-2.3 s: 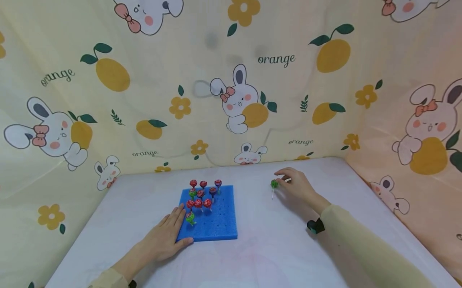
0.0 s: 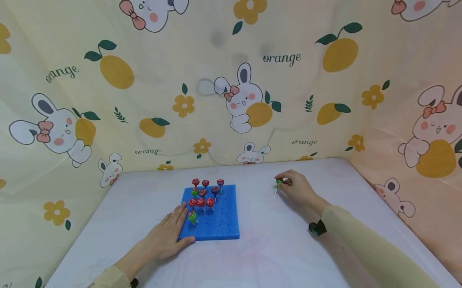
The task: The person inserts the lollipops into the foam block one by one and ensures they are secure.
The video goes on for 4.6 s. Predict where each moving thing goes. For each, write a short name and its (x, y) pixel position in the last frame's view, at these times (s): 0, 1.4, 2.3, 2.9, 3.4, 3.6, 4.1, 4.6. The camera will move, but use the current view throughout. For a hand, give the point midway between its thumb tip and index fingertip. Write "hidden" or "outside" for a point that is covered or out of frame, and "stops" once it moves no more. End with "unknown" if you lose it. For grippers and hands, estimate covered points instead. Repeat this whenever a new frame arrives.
green lollipop: (279, 185) (256, 189) (231, 199) (216, 206) (209, 210) (208, 211) (207, 212) (206, 215)
right hand: (282, 182) (259, 185) (233, 197) (219, 205) (210, 212) (209, 213) (208, 214) (207, 216)

